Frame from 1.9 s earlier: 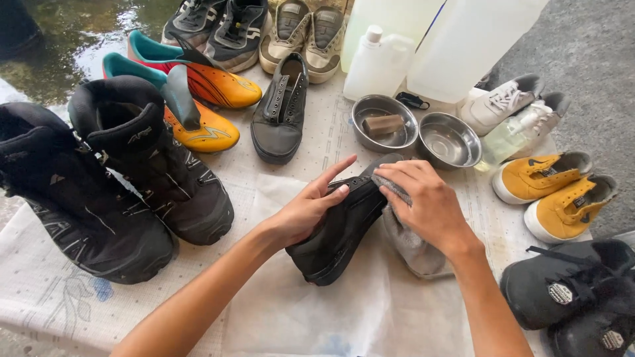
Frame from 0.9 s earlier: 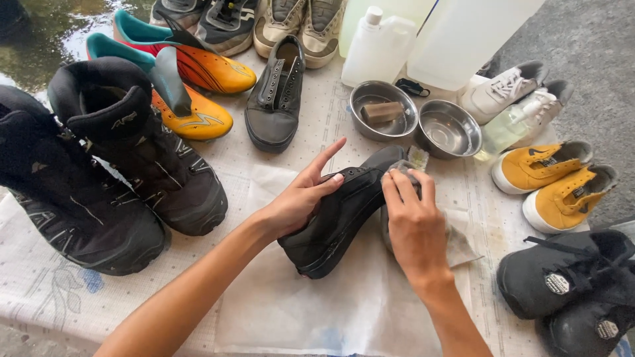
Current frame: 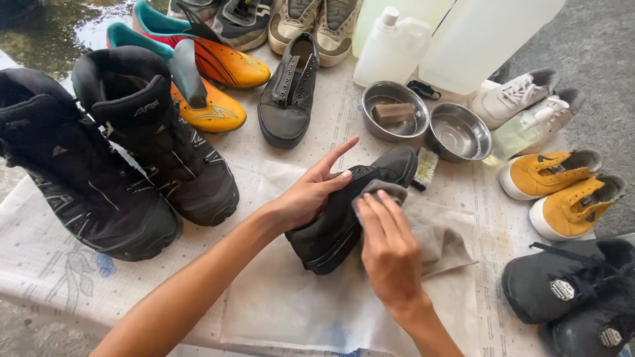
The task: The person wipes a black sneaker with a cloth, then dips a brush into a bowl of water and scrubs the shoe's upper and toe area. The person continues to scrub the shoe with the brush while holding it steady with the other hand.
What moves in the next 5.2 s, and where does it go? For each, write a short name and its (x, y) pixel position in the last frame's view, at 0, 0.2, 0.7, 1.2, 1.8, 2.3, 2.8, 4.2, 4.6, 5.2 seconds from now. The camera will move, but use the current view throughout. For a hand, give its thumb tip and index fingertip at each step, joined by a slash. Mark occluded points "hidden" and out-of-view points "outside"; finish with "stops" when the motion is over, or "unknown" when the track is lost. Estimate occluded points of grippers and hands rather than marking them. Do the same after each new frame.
grey cloth: (427, 230) (404, 229) (414, 232) (410, 235) (394, 243) (386, 283) (402, 266) (424, 249) (389, 224) (392, 226)
left hand: (350, 174)/(358, 139) (348, 172)/(356, 139) (345, 172)/(353, 142) (342, 171)/(354, 142) (342, 169)/(357, 151) (342, 168)/(360, 151) (353, 167)/(358, 151) (343, 168)/(341, 131) (346, 174)/(344, 136) (348, 173)/(361, 152)
right hand: (365, 215)/(359, 200) (375, 218)/(367, 199) (355, 219)/(342, 206) (359, 216)/(345, 206) (370, 239)/(362, 220) (317, 301)/(299, 283) (341, 250)/(332, 236) (364, 191)/(361, 186) (400, 164)/(412, 144) (383, 185)/(372, 164)

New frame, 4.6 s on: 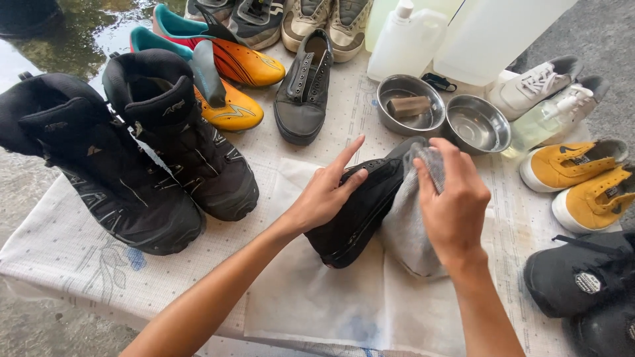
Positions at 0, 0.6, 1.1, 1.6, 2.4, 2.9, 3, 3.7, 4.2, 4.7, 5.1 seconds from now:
black laceless sneaker: (362, 203) (363, 207) (363, 207) (361, 207) (361, 195) (362, 202) (356, 202) (369, 207) (372, 208) stops
grey cloth: (409, 218) (412, 220) (411, 211) (400, 228) (416, 236) (392, 233) (425, 233) (410, 216) (414, 239) (422, 228) (424, 248)
left hand: (364, 169)/(362, 132) (367, 168)/(379, 147) (364, 169)/(375, 153) (359, 170)/(368, 143) (361, 170)/(373, 150) (364, 171)/(376, 152) (363, 171)/(375, 151) (367, 170)/(379, 140) (372, 175)/(377, 138) (383, 185)/(388, 149) (372, 180)/(375, 147)
right hand: (419, 159)/(432, 138) (402, 180)/(391, 159) (428, 169)/(436, 148) (407, 192)/(397, 178) (371, 226)/(354, 212) (389, 207)/(378, 185) (370, 209)/(362, 189) (410, 178)/(414, 153) (437, 208)/(424, 185) (410, 224)/(403, 206) (439, 234)/(413, 210)

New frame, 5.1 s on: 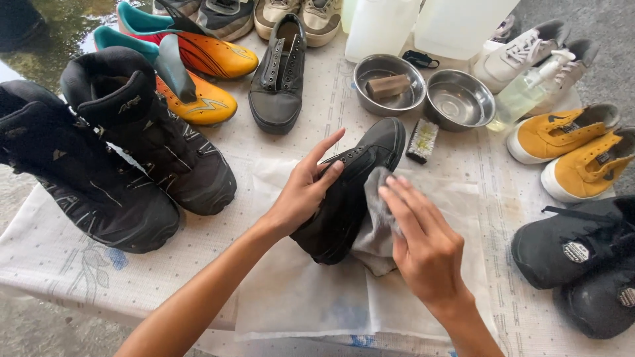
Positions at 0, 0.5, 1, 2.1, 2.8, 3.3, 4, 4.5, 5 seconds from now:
black laceless sneaker: (349, 191) (349, 191) (364, 204) (362, 200) (365, 196) (366, 196) (368, 180) (376, 179) (365, 177)
grey cloth: (379, 226) (394, 238) (556, 305) (460, 231) stops
wooden scrub brush: (388, 86) (388, 86) (388, 86) (388, 86) (383, 72) (394, 64) (397, 64) (404, 56) (395, 69)
left hand: (341, 162)/(345, 130) (339, 161)/(345, 128) (356, 164)/(380, 133) (315, 227)/(315, 170) (318, 221)/(318, 167) (319, 215)/(315, 163) (314, 181)/(309, 137) (326, 176)/(313, 136) (322, 175)/(307, 145)
right hand: (409, 212)/(381, 190) (431, 230)/(418, 209) (537, 254)/(541, 254) (417, 186)/(400, 172) (388, 81)/(379, 65) (394, 72)/(397, 50) (409, 76)/(400, 52) (405, 62)/(414, 43) (400, 74)/(390, 49)

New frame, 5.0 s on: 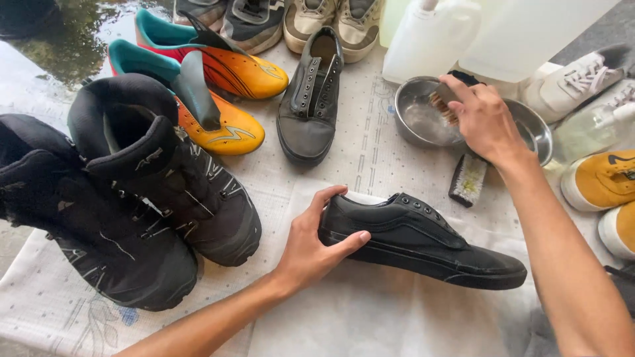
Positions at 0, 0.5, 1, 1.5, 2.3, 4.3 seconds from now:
black laceless sneaker: (417, 241) (418, 243) (419, 244) (419, 247) (420, 275) (427, 272)
wooden scrub brush: (446, 101) (467, 85) (503, 103) (448, 83) (504, 129) hidden
left hand: (366, 234)/(347, 192) (366, 236)/(347, 193) (365, 235)/(350, 189) (366, 237)/(351, 191) (373, 289)/(377, 207) (379, 272)/(386, 249)
right hand: (452, 106)/(443, 78) (468, 84)/(473, 54) (510, 113)/(518, 83) (453, 95)/(453, 70) (509, 136)/(511, 117) unknown

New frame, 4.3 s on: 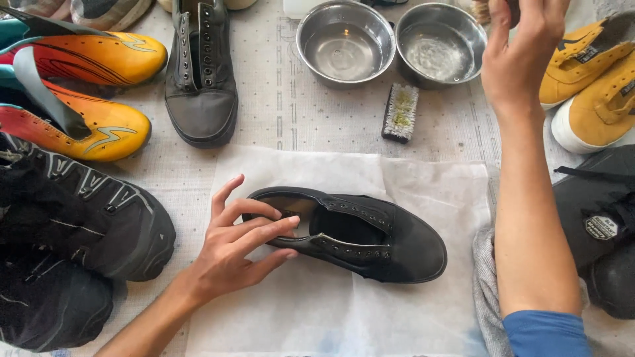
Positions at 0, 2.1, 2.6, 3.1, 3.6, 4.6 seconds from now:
wooden scrub brush: hidden hidden (440, 43) (465, 46) (460, 69) (478, 23)

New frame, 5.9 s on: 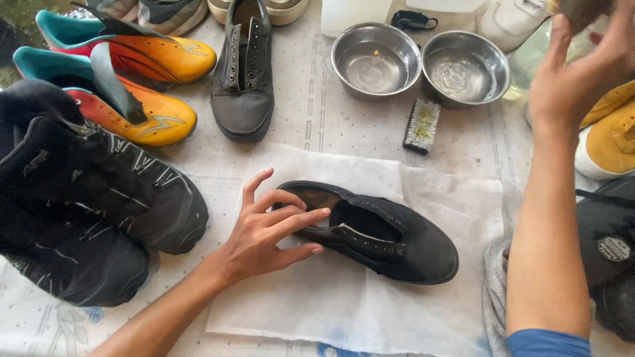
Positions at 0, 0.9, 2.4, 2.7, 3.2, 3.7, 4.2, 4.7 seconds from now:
black laceless sneaker: (367, 231) (328, 220) (315, 206) (323, 208) (324, 215) (325, 212) (337, 210) (334, 211)
wooden scrub brush: (580, 14) (574, 60) (344, 226) (350, 224) (375, 203) (336, 241) (395, 186) (380, 198)
left hand: (325, 244)/(325, 212) (328, 241)/(332, 225) (287, 234)/(307, 167) (299, 221)/(306, 158) (284, 214)/(307, 155) (281, 215)/(308, 157) (321, 264)/(318, 164) (325, 271)/(320, 165)
right hand: (554, 18)/outside outside/(564, 19) (333, 253)/(349, 202) (337, 255)/(349, 206) (356, 225)/(375, 183) (327, 265)/(342, 219) (365, 216)/(384, 177) (366, 225)/(382, 186)

